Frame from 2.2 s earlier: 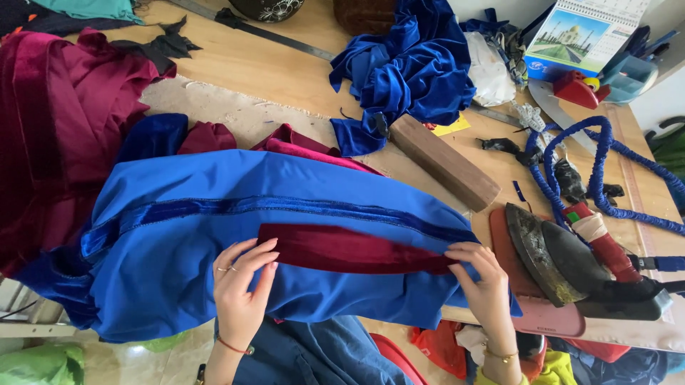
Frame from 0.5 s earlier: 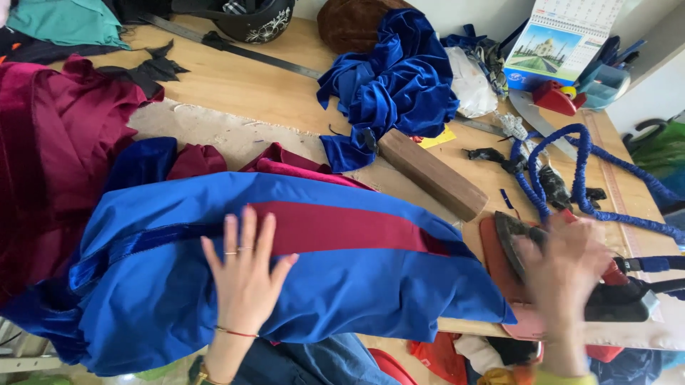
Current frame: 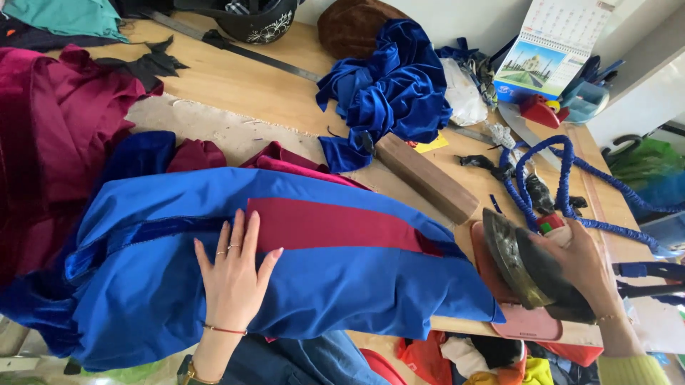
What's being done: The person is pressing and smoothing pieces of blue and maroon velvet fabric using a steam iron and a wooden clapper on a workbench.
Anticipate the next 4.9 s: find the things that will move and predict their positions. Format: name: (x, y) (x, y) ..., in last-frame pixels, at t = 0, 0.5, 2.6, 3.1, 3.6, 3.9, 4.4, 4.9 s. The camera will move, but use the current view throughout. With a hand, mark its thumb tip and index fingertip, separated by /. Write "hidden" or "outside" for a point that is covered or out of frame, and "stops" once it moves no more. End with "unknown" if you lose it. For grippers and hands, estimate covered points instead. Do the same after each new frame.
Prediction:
steam iron: (532, 265) (375, 246) (225, 259) (235, 261) (348, 253) (388, 247) (290, 231) (346, 237)
right hand: (535, 238)/(556, 232) (391, 233)/(411, 212) (267, 206)/(296, 181) (266, 204)/(295, 180) (356, 218)/(382, 196) (394, 227)/(417, 207) (262, 213)/(297, 179) (326, 215)/(351, 188)

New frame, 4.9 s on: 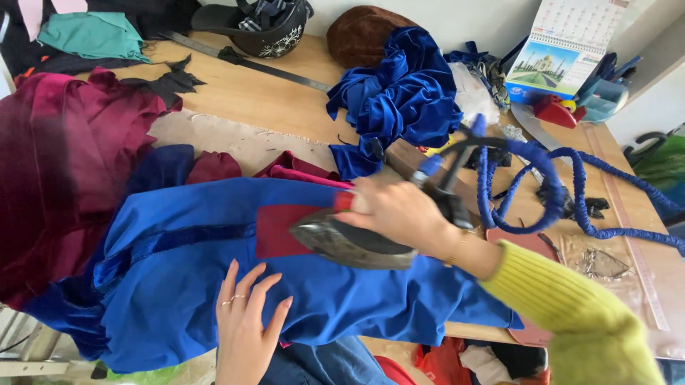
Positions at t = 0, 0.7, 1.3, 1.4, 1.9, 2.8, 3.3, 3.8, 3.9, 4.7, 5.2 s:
maroon velvet strip: (280, 230) (280, 230) (280, 230) (280, 230) (386, 238) (486, 139) stops
steam iron: (359, 240) (536, 271) (556, 277) (553, 276) (560, 276) stops
wooden clapper block: (415, 166) (415, 166) (415, 166) (415, 166) (415, 166) (426, 174) (339, 222) (339, 222) (341, 207) (420, 173) (422, 181)
blue velvet trousers: (289, 273) (289, 273) (289, 273) (289, 273) (289, 273) (289, 273) (289, 273) (289, 273) (289, 273) (289, 273) (306, 269)
left hand: (288, 299)/(279, 276) (302, 287)/(289, 248) (290, 276)/(273, 244) (291, 274)/(272, 243) (417, 339)/(416, 288) (285, 259)/(265, 228) (273, 257)/(251, 238) (273, 255)/(254, 237) (273, 255)/(255, 235) (330, 214)/(319, 187) (338, 200)/(332, 196)
right hand: (340, 219)/(364, 193) (541, 223)/(548, 235) (562, 234)/(574, 246) (549, 230)/(564, 220) (390, 263)/(375, 257) (419, 188)/(428, 156) (332, 250)/(321, 207) (334, 250)/(325, 207) (345, 231)/(339, 188) (410, 184)/(413, 156) (437, 229)/(437, 220)

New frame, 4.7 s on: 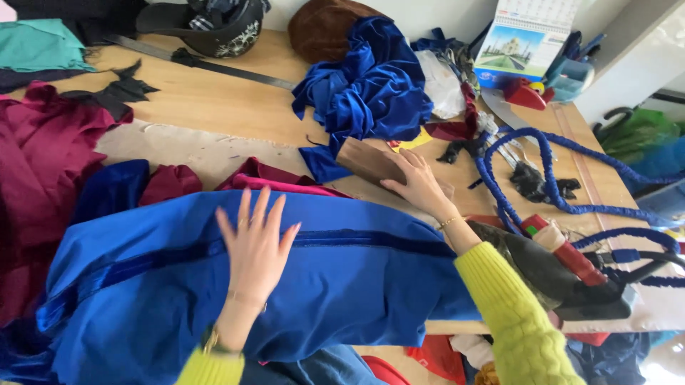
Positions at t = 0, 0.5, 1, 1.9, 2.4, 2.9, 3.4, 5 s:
blue velvet trousers: (278, 273) (287, 280) (294, 280) (160, 247) (160, 247) (159, 244) (157, 255) hidden
left hand: (298, 225)/(284, 197) (303, 210)/(297, 207) (119, 254)/(109, 249) (46, 260)/(60, 253) (125, 313)/(76, 279) (133, 315)/(73, 285) (212, 322)/(215, 327) unknown
right hand: (382, 184)/(382, 154) (411, 228)/(411, 219) (490, 195)/(491, 197) (200, 249)/(175, 220) (259, 278)/(246, 272) (168, 296)/(167, 297) (256, 303)/(256, 304) unknown

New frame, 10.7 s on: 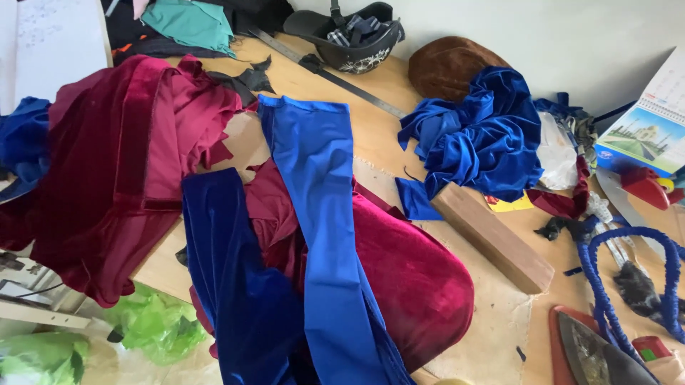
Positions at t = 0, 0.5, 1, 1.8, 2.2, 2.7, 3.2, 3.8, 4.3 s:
blue velvet trousers: hidden hidden (324, 246) (257, 343) (299, 223) (265, 76) (285, 201) (296, 206) (296, 206)

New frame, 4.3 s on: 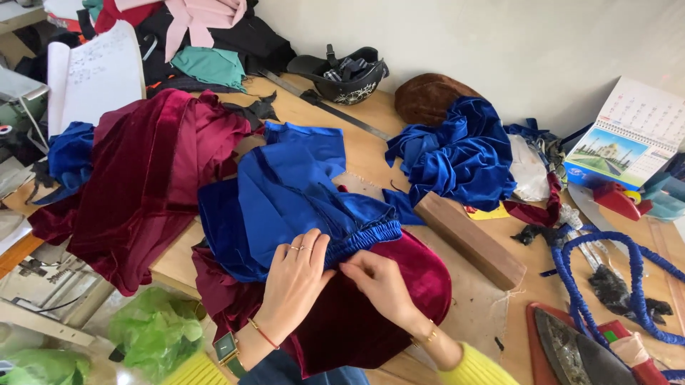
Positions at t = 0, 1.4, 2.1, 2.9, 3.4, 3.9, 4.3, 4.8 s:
blue velvet trousers: (294, 203) (265, 277) (214, 217) (344, 238) (279, 270) (323, 294) (353, 291) (339, 276)
left hand: (332, 270)/(325, 238) (174, 315)/(165, 302) (141, 310)/(139, 311) (257, 206)/(267, 164) (62, 183)/(67, 159) (249, 145)/(248, 128) (346, 179)/(346, 183) (382, 277)/(376, 247)
right hand: (343, 267)/(346, 277) outside/(286, 382) (361, 144)/(360, 140) (493, 185)/(484, 196) (512, 329)/(476, 348) outside (470, 348)/(467, 349) (394, 304)/(393, 266)

